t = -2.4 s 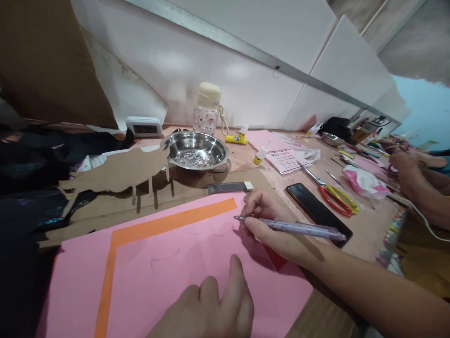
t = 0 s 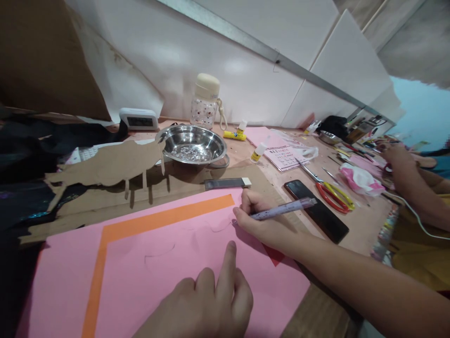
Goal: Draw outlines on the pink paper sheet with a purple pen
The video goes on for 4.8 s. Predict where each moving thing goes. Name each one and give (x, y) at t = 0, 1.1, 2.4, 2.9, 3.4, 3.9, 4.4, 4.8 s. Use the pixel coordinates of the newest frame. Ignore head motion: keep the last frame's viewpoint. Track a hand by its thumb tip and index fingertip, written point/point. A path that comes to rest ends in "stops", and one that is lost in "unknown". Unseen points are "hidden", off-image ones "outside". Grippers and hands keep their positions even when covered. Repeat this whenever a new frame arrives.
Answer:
purple pen: (274, 211) (276, 212) (299, 204) (273, 213) (222, 303) (195, 297) (215, 314) (196, 286)
small gray eraser: hidden hidden (247, 196) (245, 195) (163, 277) (142, 269) (155, 285) (151, 280)
right hand: (233, 210)/(250, 216) (234, 213)/(252, 219) (249, 185)/(246, 194) (247, 197)/(242, 196) (188, 268)/(166, 295) (165, 271)/(154, 295) (173, 272)/(159, 302) (164, 248)/(157, 263)

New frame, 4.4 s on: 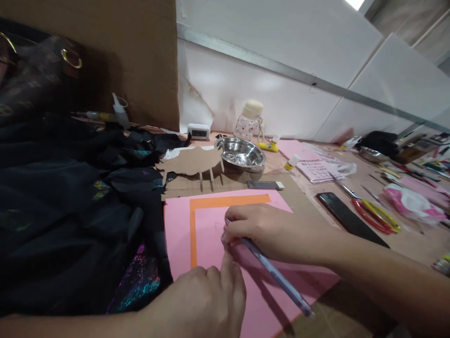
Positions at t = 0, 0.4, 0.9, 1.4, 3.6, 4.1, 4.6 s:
purple pen: (267, 265) (251, 248) (254, 263) (245, 255) (255, 211) stops
small gray eraser: (224, 240) (221, 237) (217, 234) (213, 226) (260, 191) stops
right hand: (235, 235)/(228, 251) (228, 220)/(223, 229) (224, 236)/(221, 247) (226, 233)/(219, 239) (218, 213)/(235, 215) stops

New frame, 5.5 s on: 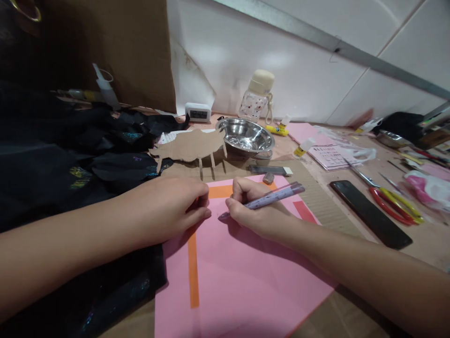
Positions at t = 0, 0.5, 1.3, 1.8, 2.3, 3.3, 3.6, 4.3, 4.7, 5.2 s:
purple pen: (262, 202) (261, 202) (326, 172) (400, 213) (407, 188) (333, 204) (329, 199) (376, 193) (352, 201) (348, 198)
pink paper sheet with drawn outlines: (252, 264) (252, 264) (252, 264) (252, 264) (252, 264) (252, 264) (252, 264) (265, 223) (256, 212) (256, 212)
right hand: (221, 204)/(240, 207) (224, 208)/(241, 208) (270, 160)/(285, 176) (302, 204)/(316, 212) (312, 172)/(320, 183) (281, 201)/(303, 210) (282, 198)/(303, 207) (337, 159)/(301, 166) (302, 180)/(299, 186) (302, 180)/(298, 185)

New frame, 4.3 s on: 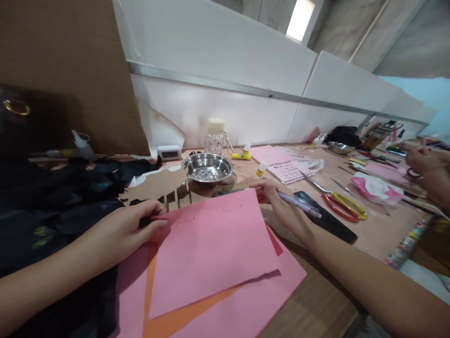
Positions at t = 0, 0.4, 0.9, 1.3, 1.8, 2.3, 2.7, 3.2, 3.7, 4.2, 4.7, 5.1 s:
purple pen: (297, 203) (287, 211) (284, 210) (284, 209) (255, 216) (249, 211) (246, 209) (222, 261) (216, 265) (219, 270) (207, 278) (209, 276)
pink paper sheet with drawn outlines: (214, 246) (209, 236) (209, 237) (209, 239) (213, 263) (213, 277) (213, 280) (202, 287) stops
small gray eraser: (231, 202) (231, 202) (231, 202) (231, 202) (231, 202) (230, 203) (230, 200) (190, 250) (187, 253) hidden hidden hidden
left hand: (171, 219)/(158, 226) (167, 208)/(158, 218) (167, 206)/(158, 218) (168, 210)/(161, 220) (172, 225)/(163, 237) (177, 235)/(169, 242) (175, 242)/(167, 242) (173, 241)/(177, 223) (175, 249)/(169, 247) (174, 250)/(169, 247) (173, 249)/(165, 249) (174, 248)/(165, 250)
right hand: (265, 181)/(250, 188) (250, 201)/(251, 206) (249, 201)/(250, 204) (247, 200)/(251, 207) (239, 202)/(232, 198) (234, 205)/(224, 199) (230, 204)/(226, 201) (197, 250)/(193, 253) (206, 254)/(192, 269) (213, 254)/(200, 267) (196, 259)/(197, 269) (191, 255)/(190, 265)

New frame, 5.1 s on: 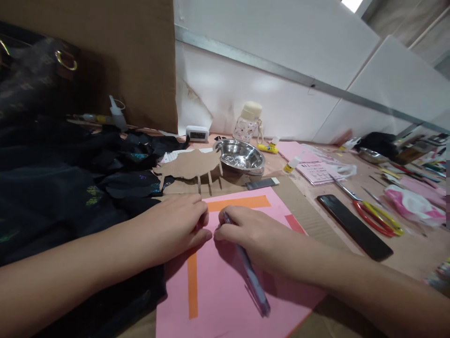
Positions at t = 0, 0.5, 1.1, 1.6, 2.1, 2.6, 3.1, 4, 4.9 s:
purple pen: (247, 263) (249, 261) (242, 257) (255, 266) (253, 270) (256, 255) (246, 270) (274, 247) (342, 203)
pink paper sheet with drawn outlines: (240, 272) (240, 272) (240, 272) (241, 282) (238, 288) (244, 278) (240, 282) (249, 271) (249, 271)
left hand: (207, 229)/(198, 229) (207, 230)/(200, 229) (207, 227)/(198, 228) (204, 229)/(200, 228) (216, 220)/(213, 218) (204, 217)/(194, 228) (211, 219)/(195, 228) stops
right hand: (228, 239)/(226, 248) (231, 239)/(231, 249) (227, 233)/(226, 247) (233, 244)/(224, 256) (225, 241)/(227, 250) (235, 226)/(222, 236) (225, 246)/(222, 256) (253, 219)/(243, 227) (306, 173)/(275, 188)

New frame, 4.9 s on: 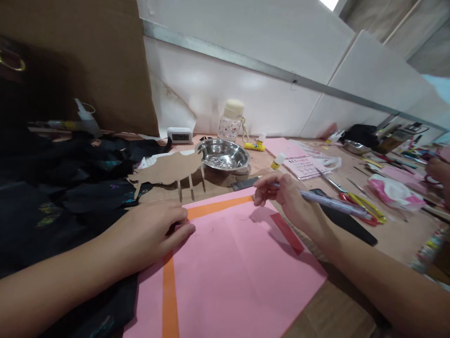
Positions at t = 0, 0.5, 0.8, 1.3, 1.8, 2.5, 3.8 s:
purple pen: (321, 200) (254, 207) (236, 218) (235, 215) stops
right hand: (284, 171)/(257, 188) (211, 195)/(200, 226) (189, 224)/(211, 221) (194, 223)/(213, 224) (195, 223)/(212, 223) stops

